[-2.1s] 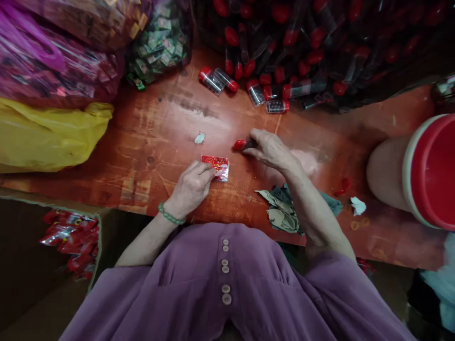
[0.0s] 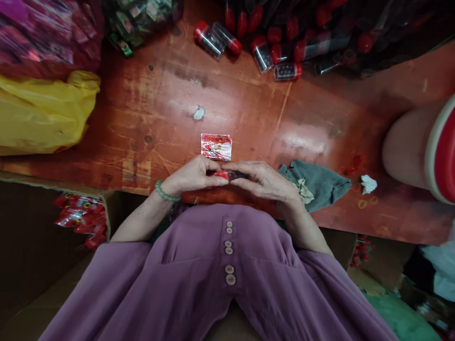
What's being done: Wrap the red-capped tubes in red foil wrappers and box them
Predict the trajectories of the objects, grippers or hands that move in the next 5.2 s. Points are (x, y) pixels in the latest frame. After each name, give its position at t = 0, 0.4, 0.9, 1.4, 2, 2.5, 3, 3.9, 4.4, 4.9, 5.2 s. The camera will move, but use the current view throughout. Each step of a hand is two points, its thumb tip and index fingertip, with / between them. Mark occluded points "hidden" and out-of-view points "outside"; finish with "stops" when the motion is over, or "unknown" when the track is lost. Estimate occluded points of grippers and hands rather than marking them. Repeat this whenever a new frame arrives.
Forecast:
red-capped clear tube: (232, 175) (238, 165) (234, 159) (228, 159) (231, 162) (230, 163) (231, 159) (228, 160) hidden hidden hidden
red foil wrapper: (220, 175) (220, 162) (216, 147) (210, 143) (213, 145) (211, 148) (214, 142) (221, 157) hidden hidden hidden
crumpled beige rag: (304, 191) (304, 191) (304, 191) (304, 191) (304, 191) (304, 191) (304, 191) (304, 191) (304, 191) (293, 192) (307, 197)
left hand: (230, 183)/(226, 182) (218, 169)/(224, 167) (231, 156)/(227, 164) (225, 151)/(224, 156) (231, 153)/(228, 156) (229, 151)/(225, 151) (229, 148)/(226, 147) (237, 163)/(236, 161) unknown
right hand: (231, 181)/(219, 171) (239, 167)/(231, 156) (233, 164)/(229, 147) (230, 168)/(225, 147) (233, 172)/(228, 147) (230, 172)/(226, 147) (231, 171)/(229, 148) (226, 174)/(239, 167) (260, 193)/(263, 176) (291, 186)/(288, 190) (295, 187)/(295, 192)

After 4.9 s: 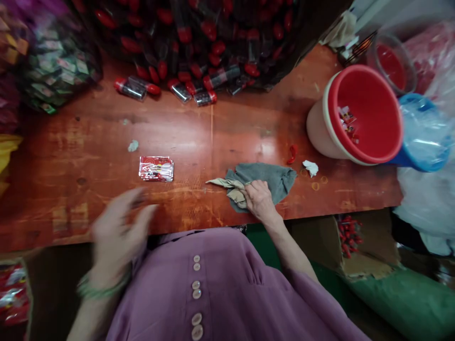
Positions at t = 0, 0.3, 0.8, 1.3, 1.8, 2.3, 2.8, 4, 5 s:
red-capped clear tube: (205, 98) (205, 98) (205, 98) (202, 97) (205, 136) (206, 137) (205, 141) (184, 185) (190, 192)
red foil wrapper: hidden hidden hidden (155, 163) (155, 162) (154, 163) (155, 162) (164, 186) (171, 195)
crumpled beige rag: (238, 192) (244, 193) (247, 190) (229, 186) stops
left hand: (179, 202)/(175, 184) (239, 183)/(239, 179) (235, 174)/(231, 169) (154, 179)/(170, 164) (166, 175)/(167, 165) (163, 171)/(162, 175) (159, 177)/(164, 173) (164, 190)/(164, 193) (172, 197)/(172, 198)
right hand: (240, 188)/(243, 193) (243, 187)/(247, 192) (245, 178)/(252, 183) (206, 103)/(195, 97) (193, 158)/(198, 153) (199, 143)/(201, 133) (196, 144)/(197, 138) (184, 190)/(173, 180) (189, 195)/(187, 194)

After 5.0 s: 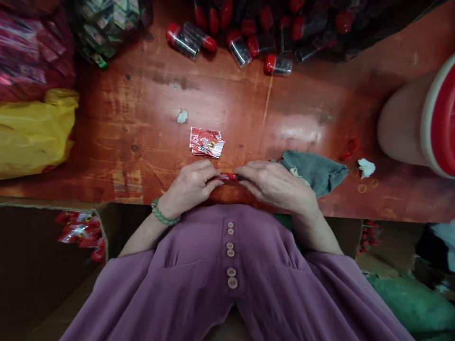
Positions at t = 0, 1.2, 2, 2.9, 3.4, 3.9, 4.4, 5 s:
red-capped clear tube: (239, 177) (240, 168) (239, 162) (236, 159) (232, 158) (228, 160) (226, 161) (221, 172)
red foil wrapper: (223, 177) (221, 166) (219, 157) (219, 137) (217, 135) (212, 141) (219, 137) (229, 165)
left hand: (224, 180)/(221, 180) (226, 171)/(229, 173) (229, 164)/(230, 164) (234, 151)/(231, 151) (235, 153)/(234, 156) (228, 159)/(225, 158) (228, 154)/(230, 157) (232, 174)/(230, 176)
right hand: (241, 180)/(236, 179) (240, 164)/(234, 159) (240, 162)/(234, 154) (237, 166)/(234, 169) (232, 167)/(227, 168) (227, 170)/(224, 172) (222, 169)/(218, 173) (230, 163)/(235, 160)

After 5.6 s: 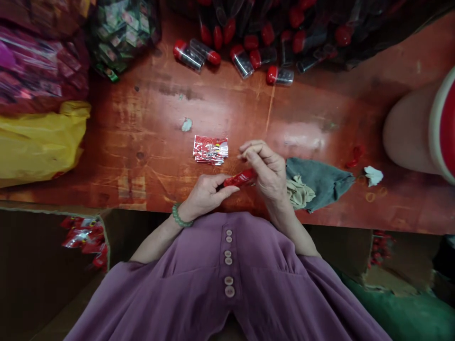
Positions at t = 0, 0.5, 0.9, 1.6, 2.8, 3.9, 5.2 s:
red-capped clear tube: (223, 185) (224, 185) (231, 173) (230, 165) (226, 158) (222, 162) (228, 156)
red foil wrapper: (239, 178) (240, 177) (230, 149) (227, 141) (211, 141) (197, 150) (201, 144)
left hand: (237, 187)/(235, 188) (238, 186)/(236, 187) (232, 161)/(230, 167) (236, 154)/(236, 166) (222, 153)/(220, 148) (217, 150)/(219, 149) (218, 148)/(222, 144)
right hand: (250, 151)/(243, 159) (255, 156)/(249, 165) (224, 182)/(231, 173) (234, 164)/(231, 162) (226, 165)/(224, 158) (223, 169)/(223, 159) (227, 162)/(226, 154)

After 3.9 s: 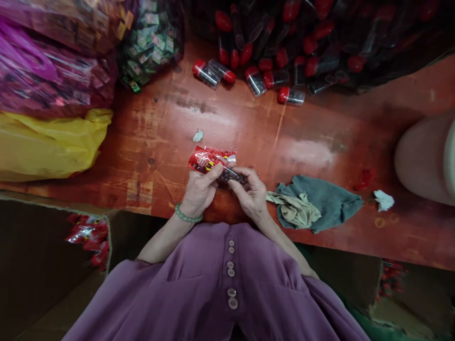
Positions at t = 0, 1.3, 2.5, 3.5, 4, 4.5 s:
red-capped clear tube: (230, 175) (236, 171) (235, 182) (227, 195) hidden hidden
red foil wrapper: (206, 162) (211, 156) (222, 170) (220, 189) hidden hidden
crumpled beige rag: (297, 210) (297, 210) (297, 210) (297, 210) (284, 203) (287, 204)
left hand: (226, 164)/(228, 163) (227, 164)/(231, 158) (239, 185)/(239, 188) (233, 197)/(234, 203) unknown
right hand: (230, 181)/(230, 172) (235, 176)/(234, 168) (238, 190)/(236, 179) (228, 204)/(234, 199) (283, 205)/(283, 197) (296, 204)/(292, 196)

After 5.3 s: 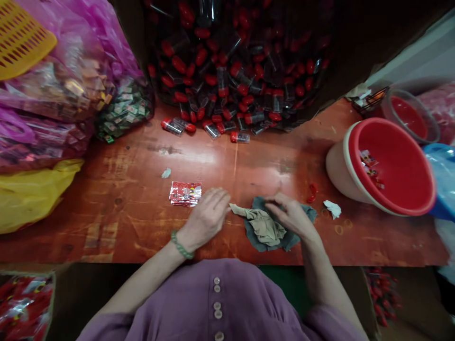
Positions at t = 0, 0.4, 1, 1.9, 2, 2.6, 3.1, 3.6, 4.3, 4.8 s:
red-capped clear tube: (240, 137) (241, 137) (228, 173) (209, 225) (207, 228) (201, 227) (201, 225) (187, 219) (185, 215) (187, 208)
red foil wrapper: hidden (187, 190) (185, 187) (190, 213) (189, 217) (189, 227) (193, 224) (173, 212) (170, 202) (172, 195)
left hand: (230, 208)/(232, 197) (183, 202)/(195, 190) (187, 200)/(194, 191) (183, 218)/(190, 216) (184, 221)/(191, 220) (189, 230)/(197, 223) (194, 231)/(202, 227) (172, 221)/(181, 214) (178, 211)/(179, 206) (178, 204)/(185, 207)
right hand: (265, 204)/(261, 204) (233, 143)/(238, 134) (218, 181)/(223, 169) (210, 222)/(202, 208) (206, 225)/(198, 210) (198, 225)/(192, 218) (197, 218)/(189, 216) (192, 213)/(183, 207) (188, 222)/(183, 210) (191, 215)/(189, 203)

